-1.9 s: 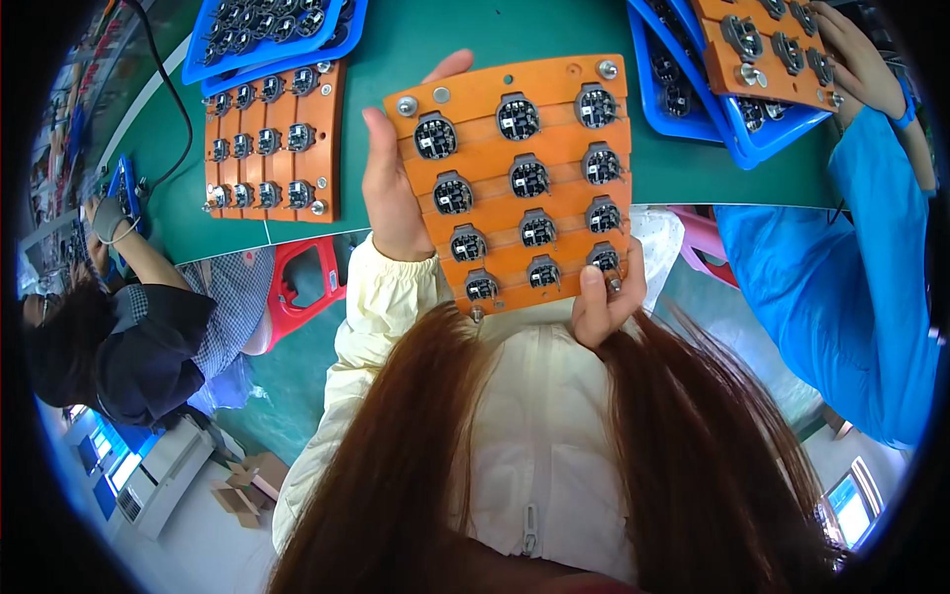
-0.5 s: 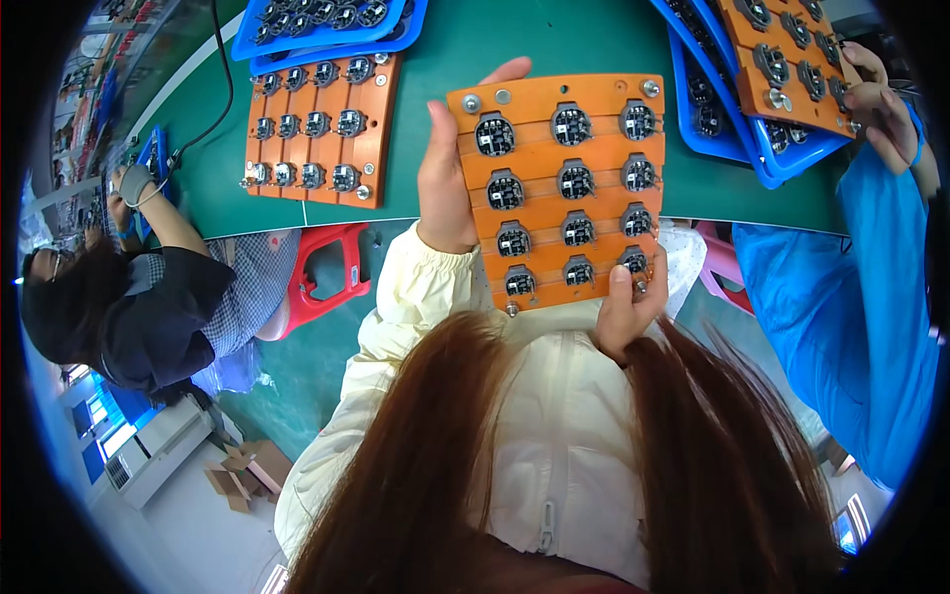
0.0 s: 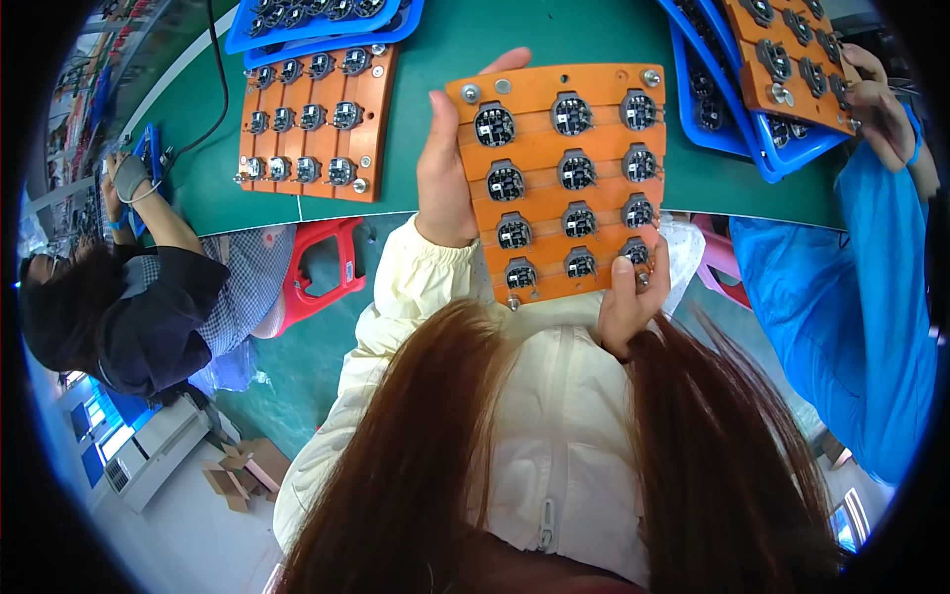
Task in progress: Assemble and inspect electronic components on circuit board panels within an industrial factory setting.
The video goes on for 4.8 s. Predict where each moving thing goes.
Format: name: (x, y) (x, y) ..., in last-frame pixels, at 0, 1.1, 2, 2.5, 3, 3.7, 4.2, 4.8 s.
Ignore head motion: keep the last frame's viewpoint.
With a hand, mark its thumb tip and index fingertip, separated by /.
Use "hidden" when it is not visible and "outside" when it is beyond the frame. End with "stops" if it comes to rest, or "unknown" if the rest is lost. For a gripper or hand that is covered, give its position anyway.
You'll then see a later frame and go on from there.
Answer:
right hand: (619, 263)/(639, 224) (616, 260)/(630, 225) (614, 262)/(628, 231) (612, 264)/(632, 233) (615, 263)/(633, 232) (621, 274)/(635, 232) (625, 281)/(637, 233) (615, 274)/(632, 227)

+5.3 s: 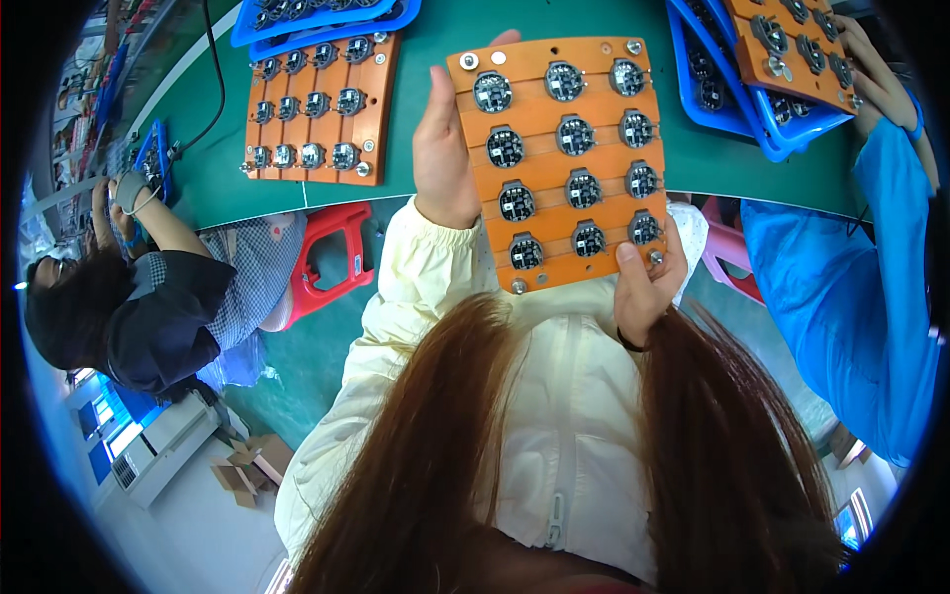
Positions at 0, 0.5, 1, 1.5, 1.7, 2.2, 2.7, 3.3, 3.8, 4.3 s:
orange fixture panel with twelve round components: (564, 157) (562, 153) (558, 147) (552, 139) (551, 140) (552, 145) (555, 147) (554, 153) (567, 183) (581, 233)
left hand: (439, 66)/(517, 45) (445, 67)/(511, 42) (442, 69)/(507, 38) (444, 72)/(503, 47) (443, 75)/(500, 49) (437, 76)/(497, 48) (421, 80)/(491, 52) (430, 80)/(494, 42) (461, 86)/(530, 52) (503, 93)/(586, 62)
right hand: (623, 248)/(642, 203) (627, 240)/(647, 197) (627, 232)/(648, 193) (620, 222)/(649, 186) (618, 224)/(649, 190) (623, 239)/(647, 190) (636, 266)/(661, 205) (694, 241)/(648, 190) (683, 218)/(624, 190) (758, 193)/(678, 148)

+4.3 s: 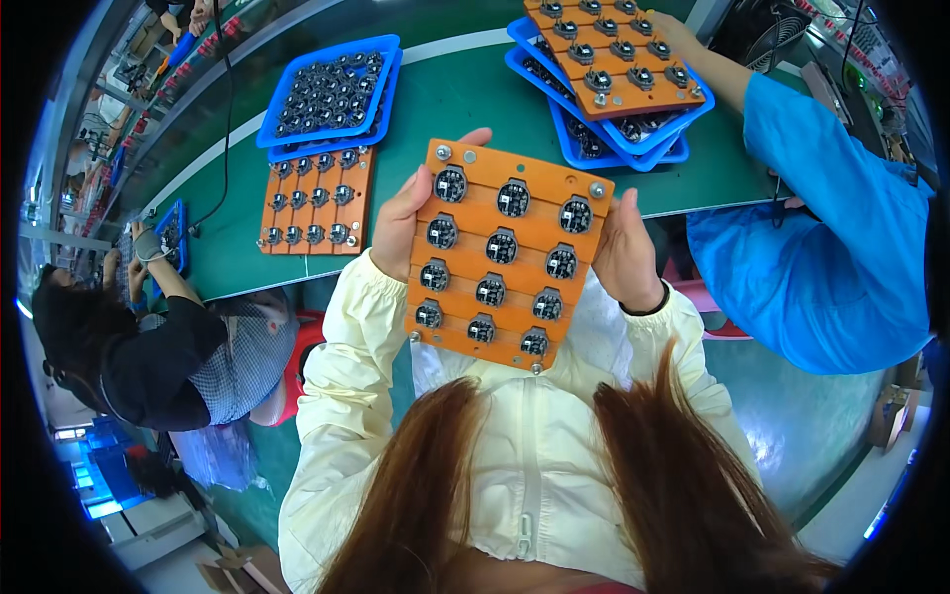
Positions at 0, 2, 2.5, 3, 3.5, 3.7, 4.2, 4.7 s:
orange fixture panel with twelve round components: (502, 258) (440, 194) (376, 220) (366, 208) (329, 218) (315, 212) (312, 205) (306, 201)
left hand: (427, 161)/(483, 143) (369, 331)/(364, 260) (279, 317)/(293, 265) (284, 305)/(297, 250) (273, 296)/(285, 255) (257, 281)/(276, 251) (252, 265)/(273, 256) (252, 271)/(260, 261)
right hand: (633, 188)/(564, 184) (547, 214)/(499, 194) (474, 200)/(444, 215) (457, 204)/(444, 211) (422, 214)/(417, 224) (391, 205)/(392, 218) (365, 201)/(380, 209) (355, 197)/(371, 206)

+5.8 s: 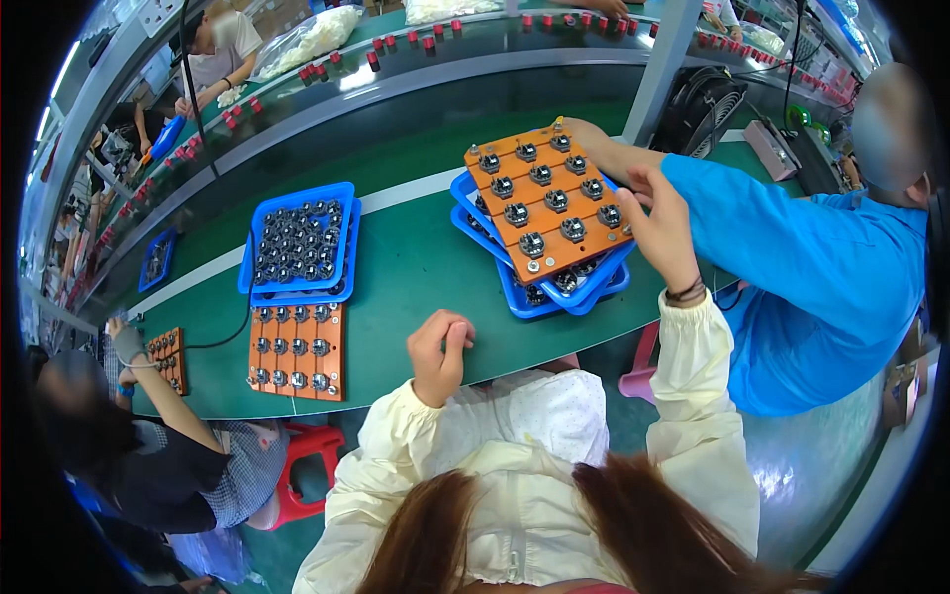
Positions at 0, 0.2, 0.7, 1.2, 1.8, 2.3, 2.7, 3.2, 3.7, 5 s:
orange fixture panel with twelve round components: (548, 193) (548, 193) (555, 194) (562, 195) (562, 192) (548, 214) (472, 286) (429, 346) (461, 376) (451, 356)
right hand: (623, 193)/(633, 172) (610, 184)/(615, 169) (596, 171)/(596, 164) (603, 157)/(601, 165) (610, 147)/(596, 162) (628, 181)/(595, 184) (571, 268)/(537, 262) (535, 392)/(498, 353) (573, 345)/(517, 317) (533, 346)/(519, 333)

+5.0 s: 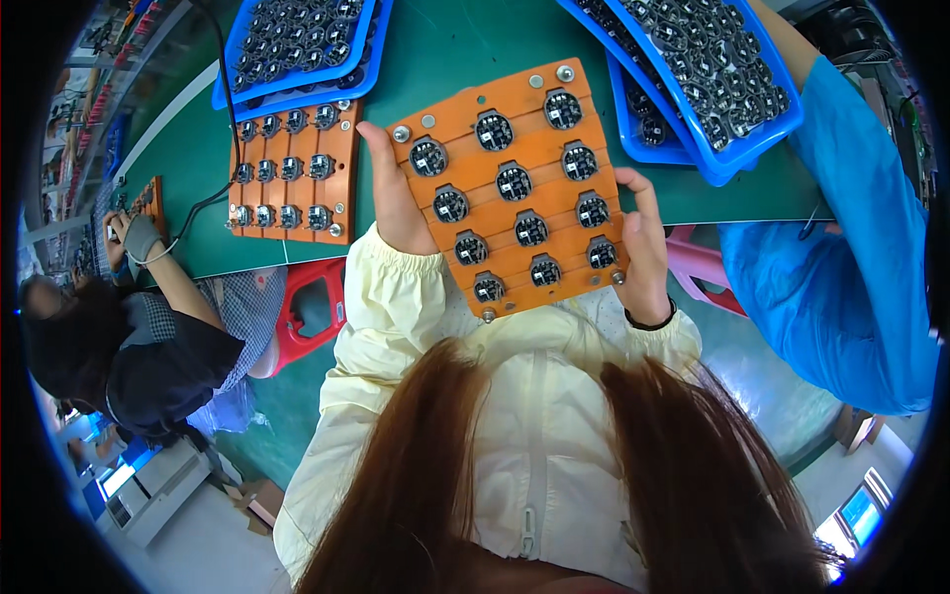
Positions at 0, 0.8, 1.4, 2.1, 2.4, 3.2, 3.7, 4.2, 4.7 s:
right hand: (638, 209)/(610, 179) (622, 216)/(600, 177) stops

